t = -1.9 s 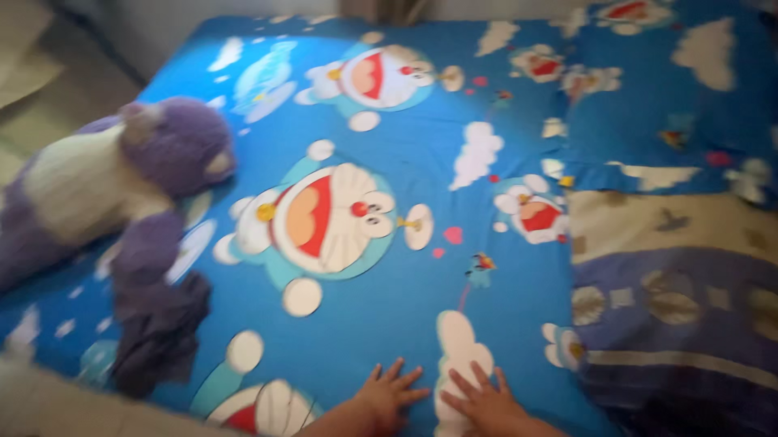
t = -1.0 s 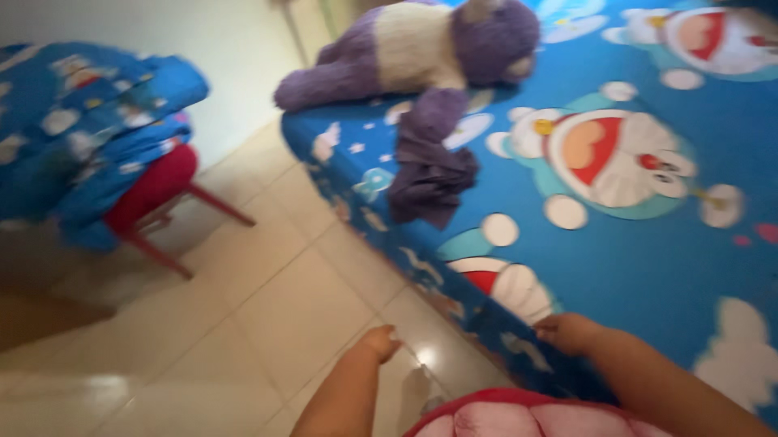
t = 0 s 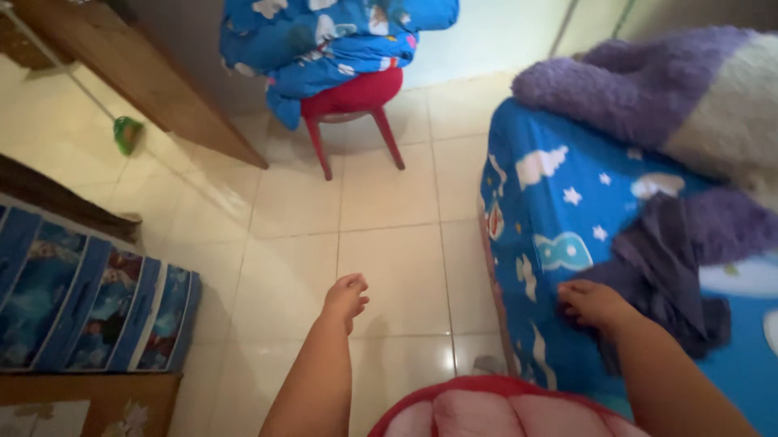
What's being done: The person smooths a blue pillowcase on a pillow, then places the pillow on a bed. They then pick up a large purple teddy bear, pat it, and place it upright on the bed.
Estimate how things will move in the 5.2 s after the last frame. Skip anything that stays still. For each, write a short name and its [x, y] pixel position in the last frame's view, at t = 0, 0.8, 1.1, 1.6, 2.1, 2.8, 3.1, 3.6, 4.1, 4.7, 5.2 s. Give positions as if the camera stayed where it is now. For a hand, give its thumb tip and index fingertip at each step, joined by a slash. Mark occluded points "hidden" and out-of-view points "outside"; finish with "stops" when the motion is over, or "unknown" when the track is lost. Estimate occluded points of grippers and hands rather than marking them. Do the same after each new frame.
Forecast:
blue ruffled Doraemon pillow: [310, 10] [310, 10] [310, 10] [310, 10] [310, 10] outside [293, 3] outside outside [507, 71] [580, 154]
left hand: [363, 279]/[362, 276] [260, 257]/[262, 258] [270, 195]/[273, 196] [250, 129]/[254, 132] [200, 66]/[212, 74] outside/[204, 1] outside/[213, 11] outside outside outside outside
right hand: [563, 291]/[560, 290] [474, 191]/[473, 195] [444, 158]/[443, 154] [434, 80]/[433, 88] [407, 41]/[408, 52] [375, 28]/[379, 40] [380, 34]/[384, 45] [383, 37]/[386, 46] [407, 60]/[411, 69] [520, 170]/[512, 178] [602, 211]/[615, 244]

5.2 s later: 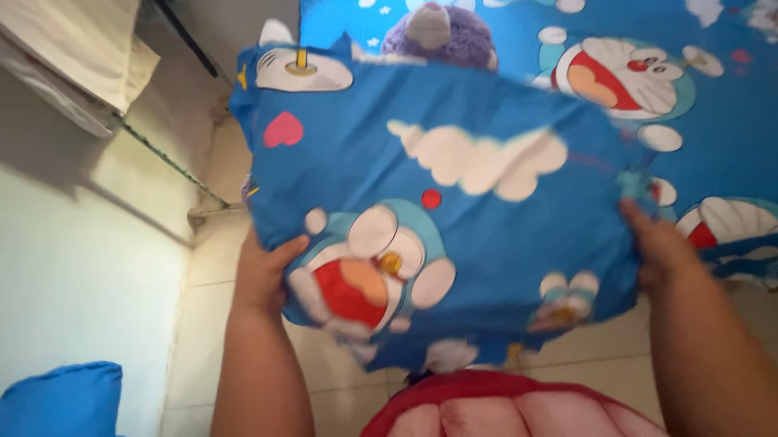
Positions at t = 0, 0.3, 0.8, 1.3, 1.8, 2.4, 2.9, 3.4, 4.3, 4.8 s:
blue ruffled Doraemon pillow: [444, 212] [454, 207] [441, 204] [435, 202] [449, 209] [430, 212] [438, 208] [439, 207] [427, 206] [455, 200]
left hand: [304, 239]/[289, 204] [322, 197]/[294, 185] [424, 219]/[421, 191] [391, 149]/[373, 129] [361, 130]/[329, 126] [360, 133]/[329, 128] [427, 210]/[421, 186] [427, 250]/[416, 211] [429, 240]/[420, 230] [292, 193]/[270, 187]
right hand: [624, 203]/[625, 202] [592, 190]/[615, 188] [428, 234]/[417, 205] [530, 129]/[544, 111] [573, 139]/[590, 140] [525, 144]/[535, 133] [458, 228]/[453, 202] [490, 225]/[508, 194] [437, 235]/[435, 205] [560, 180]/[585, 163]

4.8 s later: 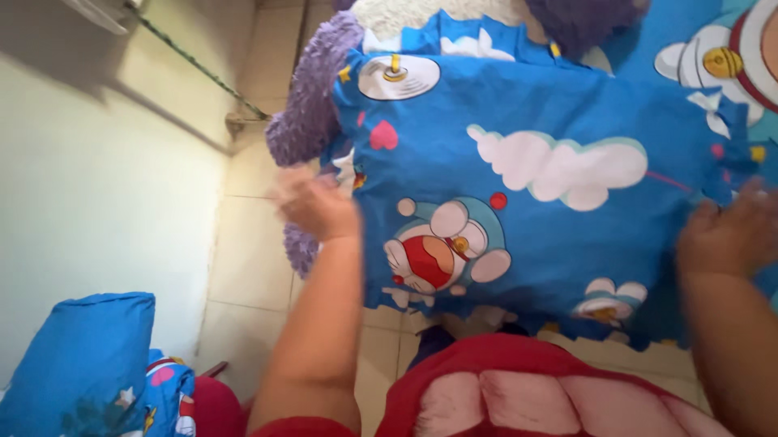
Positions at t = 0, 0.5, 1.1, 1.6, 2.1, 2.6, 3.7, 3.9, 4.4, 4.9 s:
blue ruffled Doraemon pillow: [529, 194] [522, 201] [524, 199] [511, 190] [492, 192] [498, 196] [497, 193] [505, 193] [497, 196] [494, 198]
left hand: [327, 175]/[300, 164] [428, 173]/[401, 146] [418, 113]/[367, 88] [445, 176]/[430, 140] [448, 172]/[430, 135] [445, 177]/[426, 139] [459, 183]/[439, 143] [463, 183]/[444, 142] [461, 185]/[442, 144] [453, 190]/[435, 148]
right hand: [698, 205]/[747, 189] [534, 230]/[539, 190] [529, 225]/[534, 187] [476, 167]/[473, 139] [663, 154]/[682, 144] [527, 184]/[518, 152] [712, 242]/[745, 228] [506, 274]/[503, 244] [702, 270]/[743, 253] [647, 256]/[668, 226]

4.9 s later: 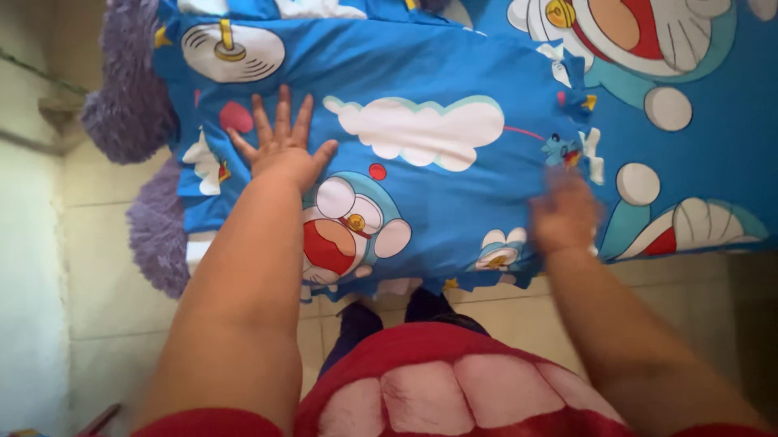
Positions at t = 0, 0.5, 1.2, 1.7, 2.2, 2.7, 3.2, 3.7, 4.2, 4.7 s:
blue ruffled Doraemon pillow: [383, 152] [366, 167] [363, 181] [362, 174] [379, 176] [392, 172] [391, 163] [395, 160] [374, 170] [371, 168]
left hand: [336, 146]/[309, 96] [442, 264]/[444, 219] [344, 286]/[334, 249] [136, 269]/[76, 241] [317, 214]/[330, 183] [383, 223]/[399, 194] [211, 49]/[162, 14] [306, 151]/[293, 110] [303, 154]/[285, 116] [303, 151]/[284, 116]
right hand: [531, 198]/[547, 165] [423, 194]/[420, 159] [419, 209]/[416, 170] [416, 206]/[416, 166] [422, 206]/[420, 170] [423, 199]/[422, 163] [423, 191]/[422, 155] [323, 194]/[305, 148] [545, 98]/[574, 78] [515, 91]/[530, 72]

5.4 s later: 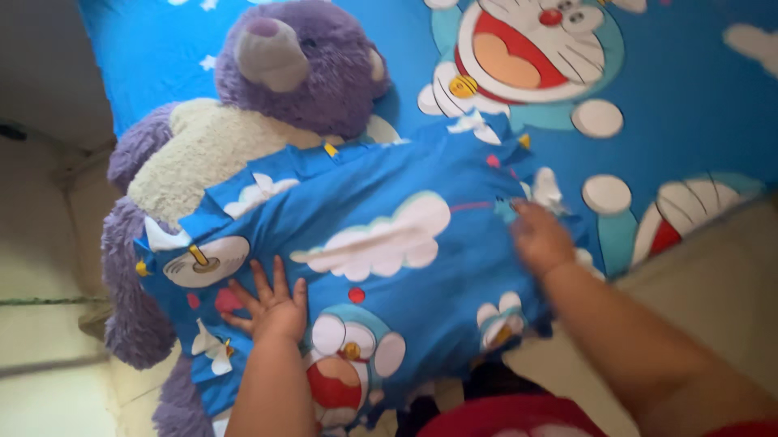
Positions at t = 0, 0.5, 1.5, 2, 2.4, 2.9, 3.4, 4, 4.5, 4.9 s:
blue ruffled Doraemon pillow: [359, 267] [362, 270] [392, 301] [396, 307] [377, 307] [384, 301] [385, 300] [392, 347] [286, 221] [350, 269]
left hand: [303, 282]/[277, 259] [311, 292]/[283, 263] [327, 420]/[302, 371] [410, 354]/[398, 317] [233, 350]/[187, 358] [313, 289]/[289, 258] [227, 288]/[216, 318] [123, 387]/[147, 367] outside [289, 386]/[274, 361]
right hand: [510, 218]/[510, 196] [397, 347]/[377, 324] [531, 341]/[524, 288] [415, 339]/[391, 306] [537, 210]/[558, 194] [423, 255]/[414, 219] [453, 195]/[481, 169] [524, 148]/[526, 147] [735, 15]/outside [500, 244]/[492, 235]

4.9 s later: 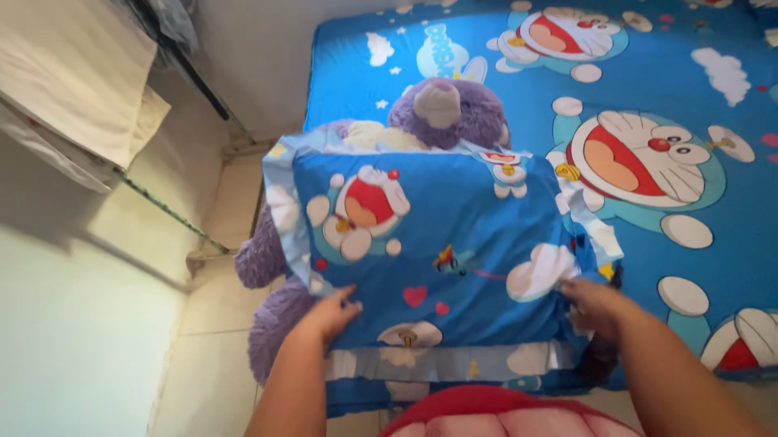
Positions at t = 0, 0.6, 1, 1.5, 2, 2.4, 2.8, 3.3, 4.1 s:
blue ruffled Doraemon pillow: [438, 249] [446, 249] [445, 251] [459, 248] [430, 236] [431, 241] [442, 241] [433, 237] [434, 238]
left hand: [358, 305]/[352, 286] [414, 295]/[420, 262] [367, 251]/[345, 226] [381, 195]/[374, 175] [374, 187]/[363, 163] [373, 183]/[366, 164] stops
right hand: [564, 288]/[558, 282] [448, 317]/[435, 286] [579, 241]/[604, 229] [500, 263]/[507, 231] [398, 187]/[400, 165] [536, 200]/[554, 196] [412, 198]/[410, 175] [542, 177]/[558, 168] [555, 244]/[577, 226]

